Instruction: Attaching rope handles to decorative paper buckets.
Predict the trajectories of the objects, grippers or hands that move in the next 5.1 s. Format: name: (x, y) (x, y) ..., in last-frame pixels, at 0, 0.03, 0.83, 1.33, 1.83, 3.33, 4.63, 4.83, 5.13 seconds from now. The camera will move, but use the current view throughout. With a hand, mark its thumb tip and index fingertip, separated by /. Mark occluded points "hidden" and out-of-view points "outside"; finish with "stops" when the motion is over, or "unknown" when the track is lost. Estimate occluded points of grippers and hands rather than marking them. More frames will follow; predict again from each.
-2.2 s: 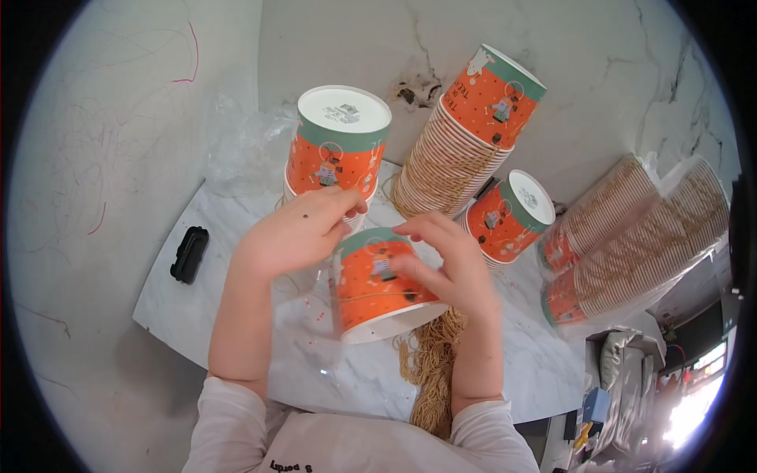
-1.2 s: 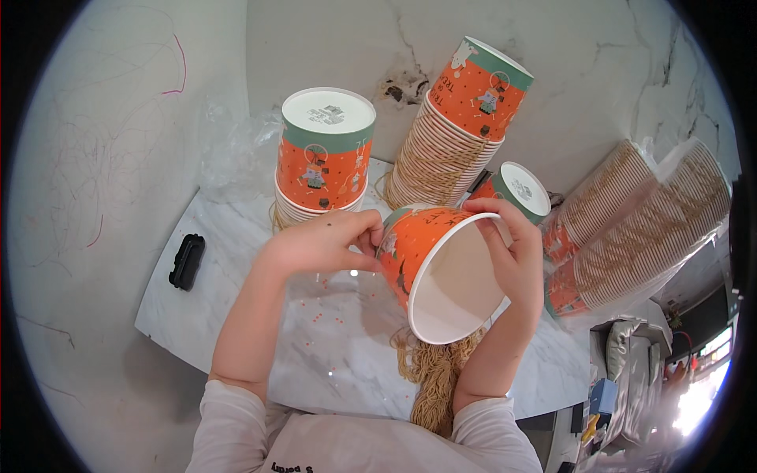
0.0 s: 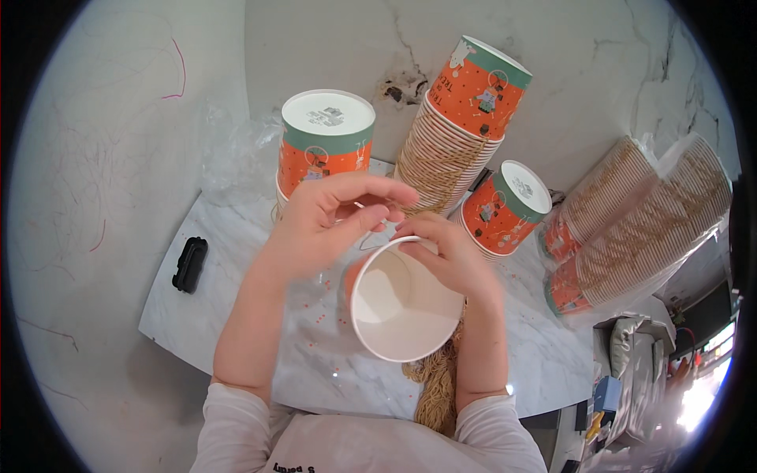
orange and green paper bucket: (402, 298) (399, 296) (392, 299) (392, 299) (392, 299) (396, 295) (412, 312) (418, 322) (437, 282)
thin tan rope handle: (376, 229) (378, 227) (399, 228) (420, 240) (431, 253) (525, 259) (472, 281) (473, 285) (488, 284)
left hand: (379, 208)/(399, 190) (382, 214)/(405, 195) (388, 232)/(401, 201) (405, 245)/(406, 232) (413, 253)/(417, 246) (350, 336)/(373, 327) (410, 266)/(419, 259) (422, 267)/(434, 261) (416, 298)/(432, 274)
right hand: (411, 247)/(405, 235) (405, 246)/(401, 232) (408, 234)/(409, 200) (432, 248)/(435, 237) (439, 262)/(442, 248) (621, 246)/(619, 240) (468, 287)/(466, 281) (468, 290)/(468, 285) (490, 278)/(488, 277)

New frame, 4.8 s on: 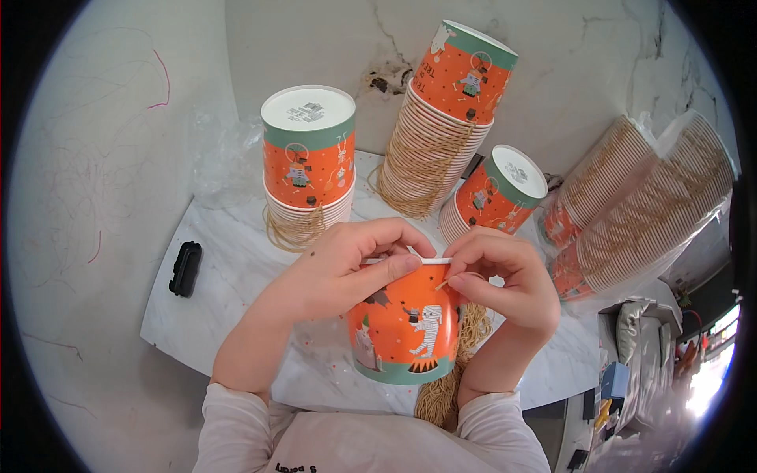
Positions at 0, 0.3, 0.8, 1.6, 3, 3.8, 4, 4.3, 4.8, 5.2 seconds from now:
orange and green paper bucket: (405, 317) (422, 275) (410, 292) (409, 290) (382, 290) (380, 313) (388, 323) (367, 318) (389, 328) (392, 324)
thin tan rope handle: (462, 277) (479, 275) (503, 205) (444, 255) (422, 259) (414, 245) (411, 242) (394, 251) (386, 255) (385, 257)
left hand: (407, 260)/(420, 253) (401, 293)/(419, 266) (393, 289)/(421, 258) (398, 282)/(422, 244) (400, 255)/(413, 247) (400, 258)/(392, 250) (398, 258)/(390, 253) (386, 250)/(377, 246) (375, 246)/(373, 237) (377, 254)/(375, 245)
right hand: (457, 281)/(458, 277) (480, 269)/(478, 268) (514, 204)/(517, 201) (447, 261)/(451, 250) (433, 270)/(430, 255) (435, 249)/(433, 236) (428, 246)/(422, 236) (408, 263)/(404, 257) (393, 265)/(395, 256) (397, 264)/(396, 257)

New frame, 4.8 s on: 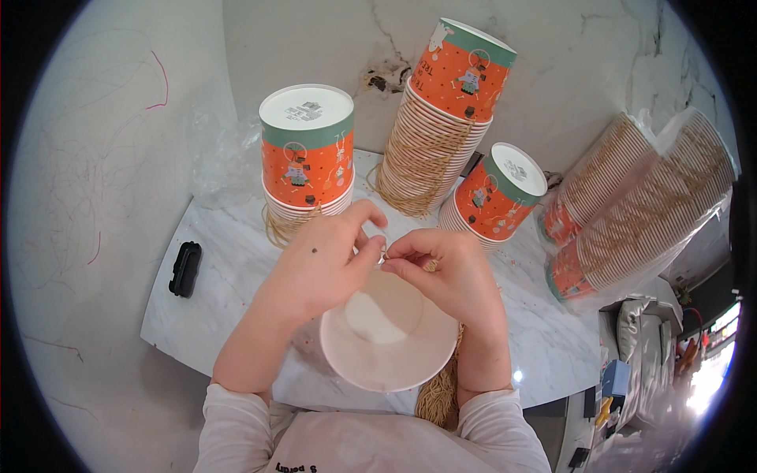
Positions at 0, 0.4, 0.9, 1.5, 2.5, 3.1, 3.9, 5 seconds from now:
orange and green paper bucket: (389, 328) (393, 323) (391, 320) (381, 320) (371, 306) (373, 305) (365, 308) (369, 302)
thin tan rope handle: (386, 254) (385, 256) (379, 243) (348, 299) (346, 279) (341, 279) (341, 279) (337, 275)
left hand: (375, 245)/(373, 236) (377, 253)/(375, 243) (375, 232)/(373, 216) (381, 247)/(388, 209) (374, 229)/(368, 223) (373, 232)/(373, 224) (375, 229)/(376, 228) (387, 220)/(382, 236)
right hand: (393, 264)/(395, 255) (397, 263)/(396, 255) (398, 258)/(399, 249) (393, 260)/(392, 250) (393, 230)/(394, 223) (389, 235)/(387, 225) (386, 242)/(392, 226) (385, 235)/(388, 227)

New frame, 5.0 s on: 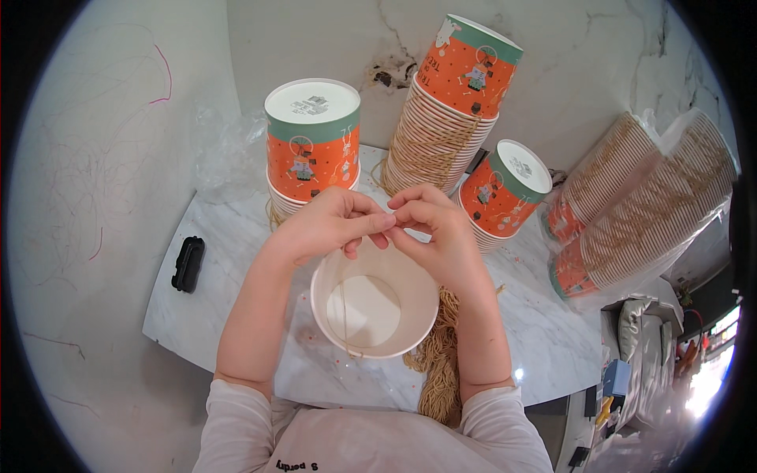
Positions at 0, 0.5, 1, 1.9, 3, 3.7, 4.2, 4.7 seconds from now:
orange and green paper bucket: (375, 297) (371, 298) (371, 300) (371, 267) (374, 267) (373, 277) (369, 271) (371, 262)
thin tan rope handle: (343, 270) (342, 270) (347, 273) (407, 203) (406, 200) (406, 207) (408, 221) (405, 223)
left hand: (393, 215)/(388, 231) (385, 234)/(382, 235) (384, 230)/(379, 225) (399, 203)/(400, 198) (397, 204)/(394, 194) (406, 211)/(400, 213) (397, 210)/(393, 211) (393, 209)/(385, 212)
right hand: (392, 230)/(394, 222) (396, 243)/(399, 234) (396, 236)/(400, 226) (418, 204)/(417, 194) (414, 206)/(413, 197) (415, 212)/(411, 206) (415, 218)/(413, 206) (416, 221)/(417, 215)

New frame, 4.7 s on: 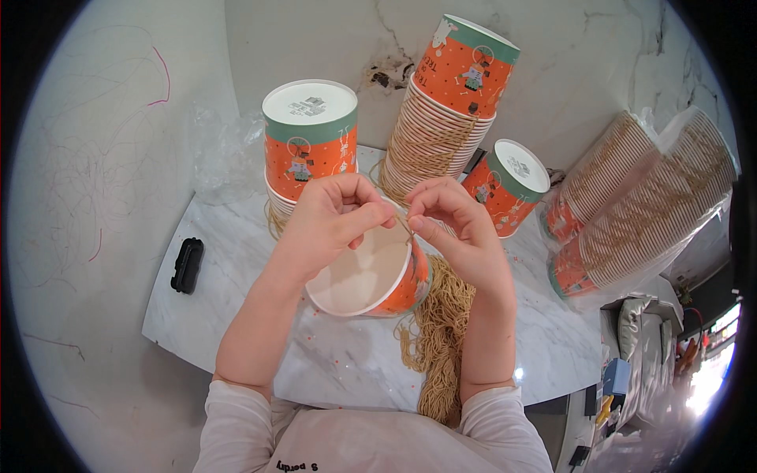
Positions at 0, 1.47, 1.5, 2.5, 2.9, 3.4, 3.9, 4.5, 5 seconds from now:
orange and green paper bucket: (369, 263) (377, 272) (377, 272) (368, 252) (365, 251) (362, 252) (364, 252) (383, 287) (437, 170)
thin tan rope handle: (403, 223) (399, 220) (400, 220) (341, 178) (337, 177) (330, 168) (346, 171) (361, 171) (340, 118)
left hand: (391, 210)/(383, 212) (399, 228)/(393, 212) (399, 230)/(393, 211) (321, 160)/(315, 154) (314, 154)/(311, 148) (303, 147)/(303, 140) (319, 150)/(315, 144) (337, 157)/(336, 148) (337, 177)/(359, 161)
right hand: (414, 221)/(415, 215) (409, 240)/(415, 235) (407, 241)/(414, 236) (418, 224)/(419, 217) (406, 222)/(407, 216) (395, 220)/(396, 214) (419, 228)/(408, 218) (455, 265)/(453, 250) (488, 178)/(475, 161)

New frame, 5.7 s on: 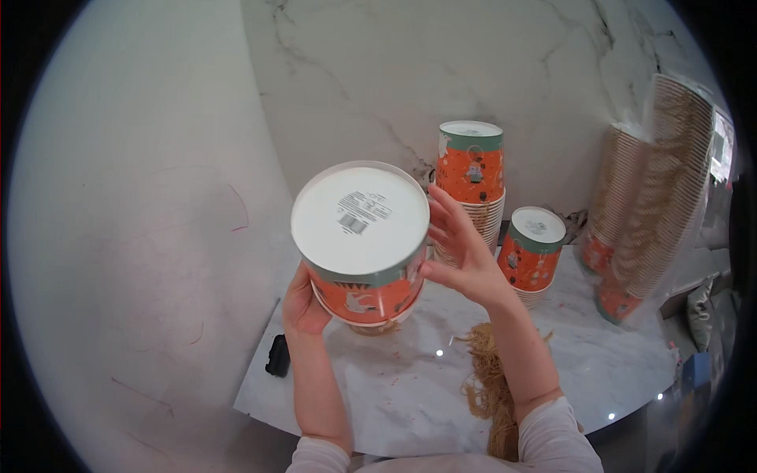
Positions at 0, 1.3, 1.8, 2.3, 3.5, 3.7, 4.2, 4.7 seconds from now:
orange and green paper bucket: (363, 246) (349, 213) (366, 237) (368, 246) (386, 244) stops
thin tan rope handle: (369, 326) (362, 275) (373, 295) (372, 308) hidden hidden hidden hidden
left hand: (301, 255)/(323, 239) (312, 256)/(307, 250) (343, 282)/(331, 270) (353, 297)/(338, 280) (398, 459)/(418, 435) outside outside (440, 453)/(455, 448)
right hand: (418, 272)/(432, 189) (353, 235)/(376, 169) (367, 248)/(396, 195) (371, 262)/(398, 210) (419, 270)/(430, 244) (493, 253)/(499, 238) (536, 250)/(542, 239) (542, 242)/(548, 233)

